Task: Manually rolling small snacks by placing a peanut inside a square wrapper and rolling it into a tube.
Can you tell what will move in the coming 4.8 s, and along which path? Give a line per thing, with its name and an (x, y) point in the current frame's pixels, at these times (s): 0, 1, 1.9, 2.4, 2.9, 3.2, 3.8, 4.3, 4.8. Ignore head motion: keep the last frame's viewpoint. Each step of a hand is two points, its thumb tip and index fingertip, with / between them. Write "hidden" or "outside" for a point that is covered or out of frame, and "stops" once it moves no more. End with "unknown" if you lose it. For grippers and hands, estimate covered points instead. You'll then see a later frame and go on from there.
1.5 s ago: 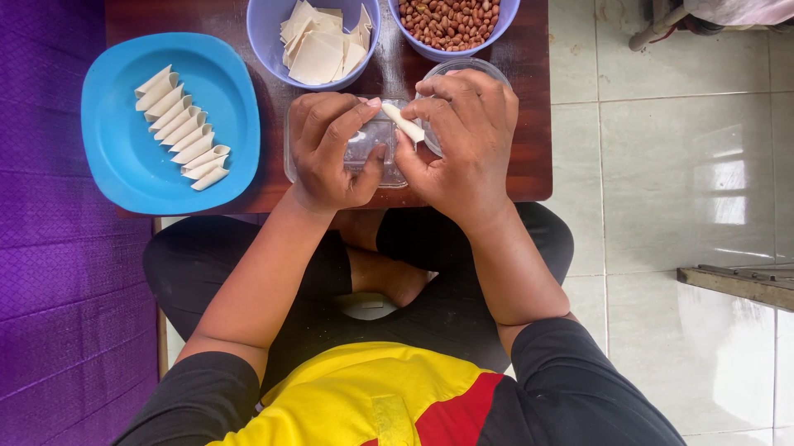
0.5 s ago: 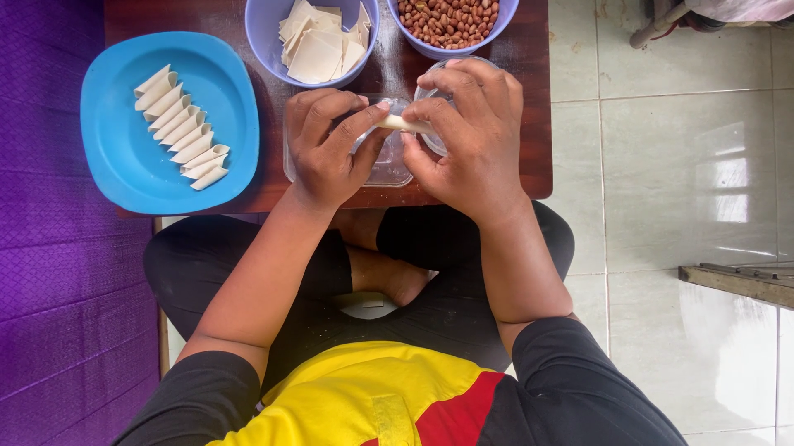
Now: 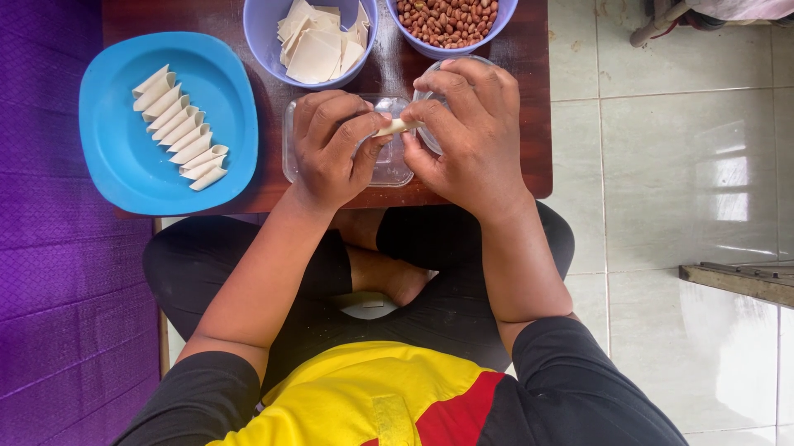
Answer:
left hand: (390, 127)/(387, 117) (401, 139)/(388, 110) (389, 135)/(391, 121) (389, 124)/(385, 112) (393, 125)/(394, 109) (387, 125)/(390, 110) (392, 130)/(388, 116) stops
right hand: (409, 129)/(411, 118) (395, 128)/(401, 119) (391, 130)/(406, 125) (396, 123)/(401, 119) (405, 122)/(403, 119) (410, 126)/(405, 117) (395, 184)/(388, 125) (392, 188)/(385, 133) (377, 161)/(390, 120)

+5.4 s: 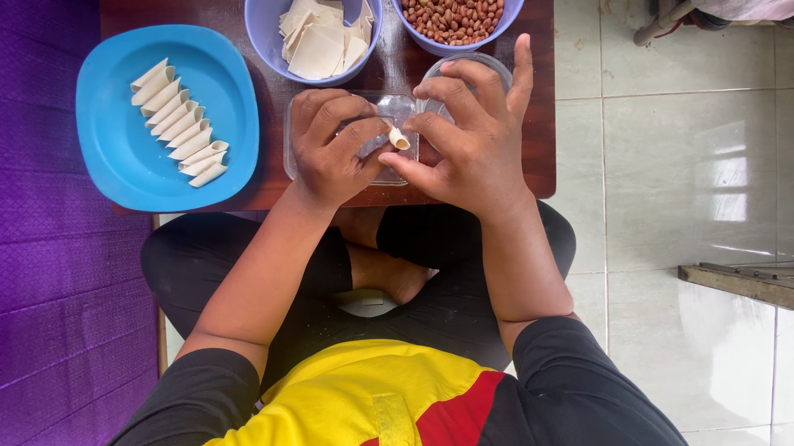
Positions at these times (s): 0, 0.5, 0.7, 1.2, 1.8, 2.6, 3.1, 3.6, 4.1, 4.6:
left hand: (404, 130)/(386, 125) (401, 128)/(384, 127) (402, 127)/(387, 125) (403, 127)/(395, 114) (390, 119)/(398, 96) (392, 114)/(393, 104) (395, 114)/(388, 110) (398, 117)/(386, 109) (395, 126)/(393, 108) (389, 136)/(381, 130)
right hand: (376, 146)/(408, 129) (385, 131)/(407, 133) (382, 130)/(406, 133) (385, 137)/(407, 128) (383, 142)/(401, 114) (385, 130)/(400, 117) (385, 120)/(400, 119) (390, 117)/(401, 120) (392, 123)/(404, 124) (398, 147)/(406, 139)

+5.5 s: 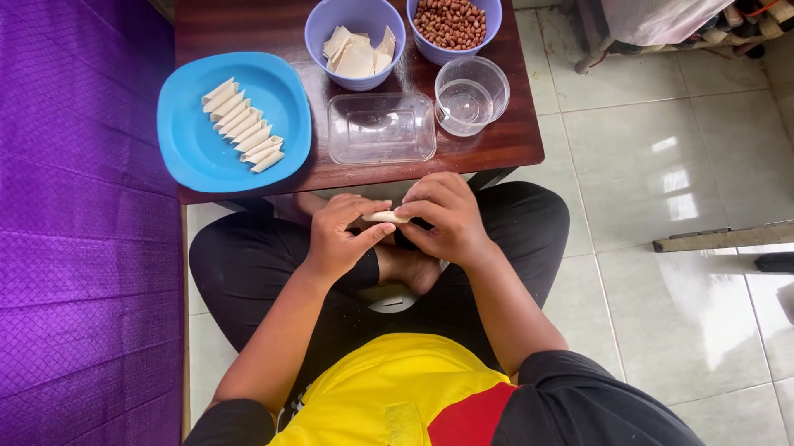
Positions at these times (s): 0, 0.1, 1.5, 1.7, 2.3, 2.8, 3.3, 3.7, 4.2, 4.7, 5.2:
rolled white wrapper tube: (386, 217) (383, 223) (386, 262) (387, 264) (392, 248) (402, 184) (337, 110) (324, 99) (345, 111) stops
left hand: (392, 225)/(386, 205) (390, 228)/(385, 212) (389, 264)/(385, 255) (389, 269)/(382, 259) (393, 255)/(394, 239) (402, 192)/(402, 179) (343, 118)/(336, 113) (330, 107)/(323, 102) (345, 119)/(335, 99) (331, 114)/(324, 89) (345, 118)/(329, 99)
right hand: (396, 212)/(400, 213) (394, 215)/(397, 218) (392, 267)/(396, 261) (393, 273)/(394, 264) (402, 252)/(401, 251) (407, 192)/(410, 191) (379, 111)/(381, 108) (362, 93)/(360, 73) (354, 124)/(352, 92) (348, 127)/(351, 112) (344, 123)/(348, 93)

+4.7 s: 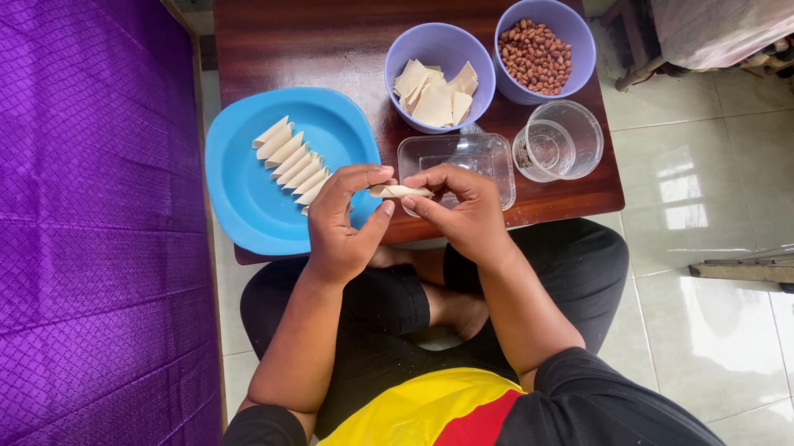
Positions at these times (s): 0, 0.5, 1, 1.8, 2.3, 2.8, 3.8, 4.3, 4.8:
left hand: (393, 196)/(390, 174) (403, 196)/(389, 178) (390, 196)/(387, 166) (407, 199)/(388, 186) (409, 197)/(405, 192) (414, 199)/(411, 188) (413, 204)/(405, 193) (392, 195)/(392, 184) (367, 197)/(356, 182)
right hand: (402, 201)/(407, 187) (399, 199)/(407, 169) (402, 201)/(407, 184) (401, 190)/(407, 183) (396, 192)/(404, 182) (397, 193)/(404, 186) (398, 192)/(402, 177) (400, 194)/(404, 184) (393, 200)/(397, 186)

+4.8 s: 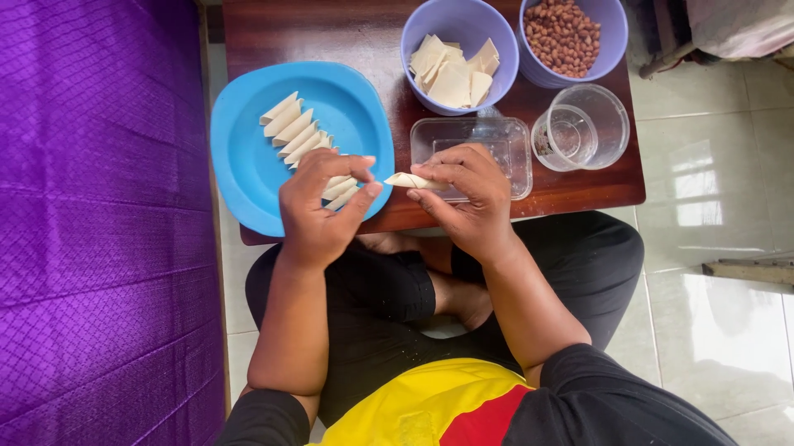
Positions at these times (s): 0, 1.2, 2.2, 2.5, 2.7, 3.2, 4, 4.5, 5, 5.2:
rolled white wrapper tube: (411, 181) (354, 151) (360, 153) (366, 152) (369, 152) (353, 121) (321, 94) (304, 111) stops
left hand: (382, 180)/(372, 164) (271, 149)/(266, 136) (282, 141)/(266, 121) (286, 139)/(269, 116) (288, 137)/(272, 114) (287, 96)/(277, 73) (303, 133)/(306, 93) (292, 134)/(291, 104) (292, 130)/(293, 116) (291, 130)/(293, 117)
right hand: (409, 185)/(414, 170) (352, 159)/(349, 143) (357, 165)/(354, 146) (366, 164)/(362, 147) (369, 164)/(365, 148) (359, 136)/(358, 115) (332, 97)/(327, 83) (322, 105)/(310, 100) (322, 102)/(307, 95) (324, 99)/(312, 92)

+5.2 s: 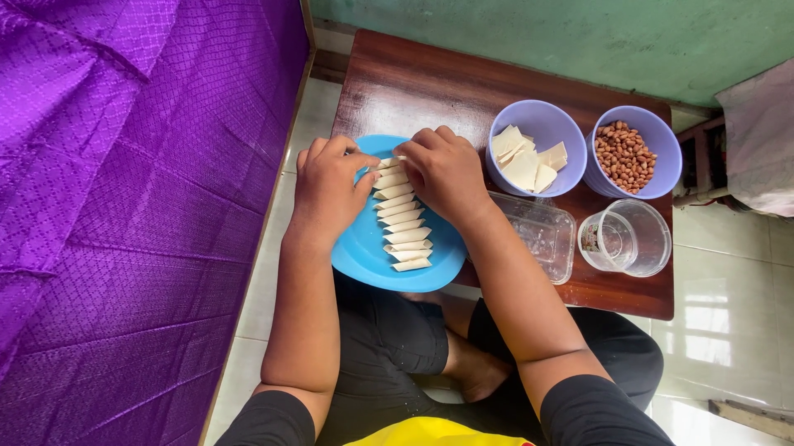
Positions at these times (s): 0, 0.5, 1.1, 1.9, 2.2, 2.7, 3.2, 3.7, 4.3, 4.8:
right hand: (408, 159)/(401, 152) (417, 163)/(409, 152) (421, 162)/(407, 153) (417, 159)/(411, 150) (407, 163)/(405, 160) (398, 171)/(402, 170) (393, 176)/(399, 174) (394, 176)/(398, 172) (394, 173)/(398, 162) (398, 173)/(398, 159)

